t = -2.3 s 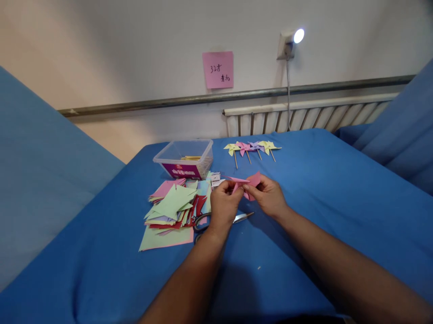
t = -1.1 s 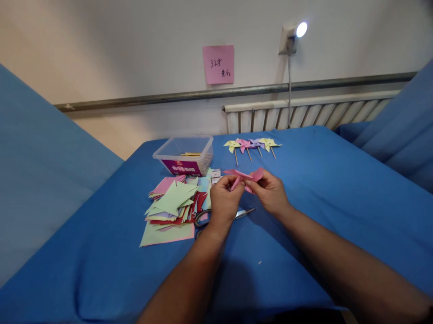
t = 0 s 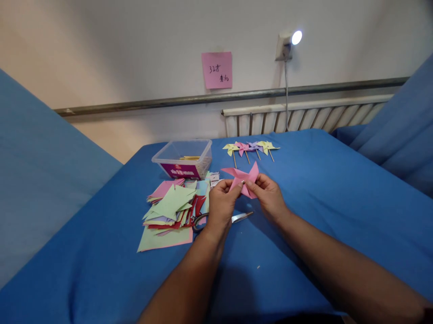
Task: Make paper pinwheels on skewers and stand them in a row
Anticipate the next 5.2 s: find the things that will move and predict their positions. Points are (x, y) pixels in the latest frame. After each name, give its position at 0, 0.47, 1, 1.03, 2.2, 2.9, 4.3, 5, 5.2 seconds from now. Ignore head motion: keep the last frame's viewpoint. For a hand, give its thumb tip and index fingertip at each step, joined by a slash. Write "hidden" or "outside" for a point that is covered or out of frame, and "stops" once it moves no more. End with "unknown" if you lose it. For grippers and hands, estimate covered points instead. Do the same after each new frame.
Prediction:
pink paper pinwheel: (244, 181) (245, 181) (246, 176) (246, 177) (240, 185) (241, 187) (245, 198) (237, 182) (237, 180)
left hand: (244, 184)/(240, 184) (244, 184)/(239, 180) (250, 189)/(248, 180) (250, 189)/(248, 181) (246, 186)/(244, 186) (246, 188)/(245, 190) (249, 196)/(250, 199) (243, 185)/(241, 187) (242, 184)/(239, 187)
right hand: (246, 182)/(247, 182) (246, 182)/(250, 184) (251, 185)/(247, 185) (251, 186)/(246, 185) (245, 184)/(246, 183) (252, 180)/(251, 180) (187, 161)/(185, 159) (244, 181)/(243, 187) (244, 186)/(244, 192)

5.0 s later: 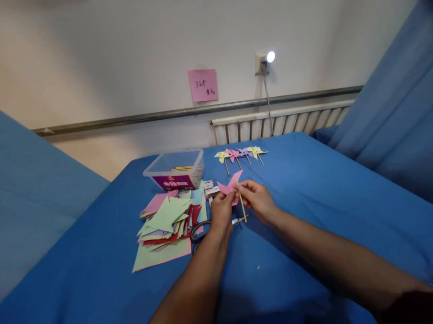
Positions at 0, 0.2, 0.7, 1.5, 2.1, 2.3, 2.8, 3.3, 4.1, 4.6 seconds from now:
right hand: (238, 186)/(237, 191) (238, 191)/(239, 196) (238, 194)/(241, 199) (237, 196)/(241, 200) stops

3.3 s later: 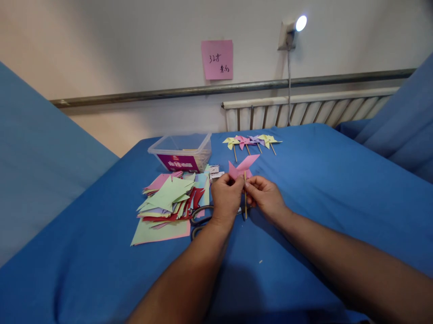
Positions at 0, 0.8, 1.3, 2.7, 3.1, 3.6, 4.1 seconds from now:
wooden skewer: (246, 198) (246, 198) (247, 199) (249, 192) (244, 195) (239, 199) (244, 207)
left hand: (243, 177)/(242, 183) (243, 177)/(242, 183) (242, 176)/(242, 185) (232, 168)/(229, 163) (240, 169)/(238, 167) (239, 170)/(237, 170) (247, 175)/(243, 174)
right hand: (243, 182)/(246, 188) (243, 183)/(246, 188) (242, 183)/(247, 189) (247, 179)/(248, 184) (243, 186)/(242, 189) (245, 181)/(243, 184) (251, 176)/(253, 181)

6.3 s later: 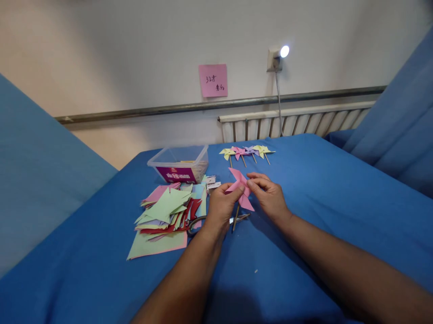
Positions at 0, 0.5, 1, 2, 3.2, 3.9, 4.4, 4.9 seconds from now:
pink paper pinwheel: (241, 187) (241, 189) (240, 188) (241, 187) (246, 185) (240, 186) (242, 186) (248, 194)
wooden skewer: (236, 217) (237, 218) (238, 217) (245, 215) (245, 213) (234, 215) stops
left hand: (247, 187)/(242, 185) (248, 188)/(243, 188) (241, 187)/(238, 186) (241, 187)/(235, 191) (241, 184)/(241, 188) (241, 185)/(236, 187) (243, 186)/(238, 188) (253, 191)/(246, 196)
right hand: (249, 183)/(246, 186) (248, 185)/(244, 187) (239, 199)/(245, 172) (241, 195)/(241, 174) (248, 186)/(246, 184) (247, 185)/(245, 191) (253, 180)/(254, 171) (250, 186)/(246, 187)

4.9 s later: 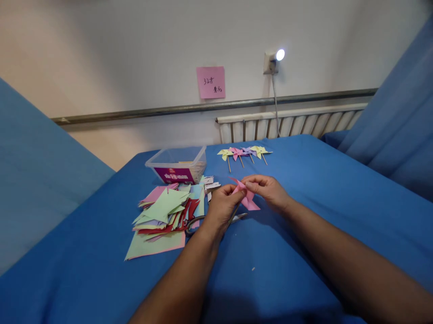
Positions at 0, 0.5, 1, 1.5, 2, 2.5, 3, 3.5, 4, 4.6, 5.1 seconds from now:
pink paper pinwheel: (245, 193) (244, 191) (242, 188) (242, 190) (228, 185) (223, 180) (232, 157) (275, 146) (270, 148) stops
wooden skewer: (234, 215) (233, 214) (234, 216) (238, 217) (235, 208) (230, 200) (242, 177) (277, 156) stops
left hand: (250, 190)/(243, 195) (248, 190)/(244, 192) (243, 189)/(240, 191) (243, 189)/(239, 188) (230, 182)/(224, 185) (225, 179)/(221, 182) (226, 178)/(221, 175) (235, 187)/(233, 184) (238, 189)/(237, 188) (244, 195)/(242, 193) (203, 201)/(197, 191)
right hand: (246, 185)/(243, 186) (249, 179)/(243, 184) (256, 173)/(250, 171) (251, 176)/(249, 183) (230, 210)/(234, 210) (228, 211)/(235, 210) (243, 183)/(245, 189) (279, 162)/(278, 163) (275, 159)/(277, 161) (250, 177)/(248, 174) (237, 191)/(232, 187)

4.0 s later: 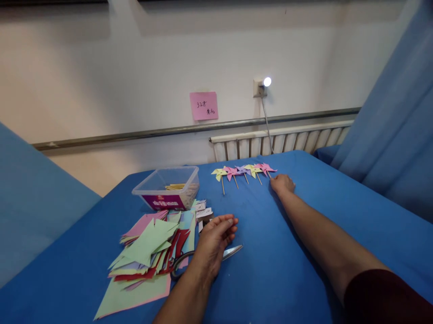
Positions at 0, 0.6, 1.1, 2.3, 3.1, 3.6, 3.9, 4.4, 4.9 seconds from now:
light green slit paper square: (150, 241) (150, 241) (150, 241) (225, 208) (227, 208) (229, 202) (237, 198) (221, 209) (219, 210)
left hand: (234, 220)/(232, 218) (240, 227)/(238, 224) (193, 241)/(187, 230) (214, 211)/(210, 208) (221, 213)/(219, 212) (219, 213)/(218, 213) (218, 210)/(219, 210) (225, 218)/(226, 203) (218, 215)/(218, 206)
right hand: (272, 179)/(274, 180) (247, 203)/(244, 199) (233, 222)/(227, 217) (233, 213)/(232, 214) (234, 213)/(237, 220) (235, 213)/(239, 220) (245, 208)/(239, 200) (241, 219)/(227, 210) (237, 227)/(226, 216)

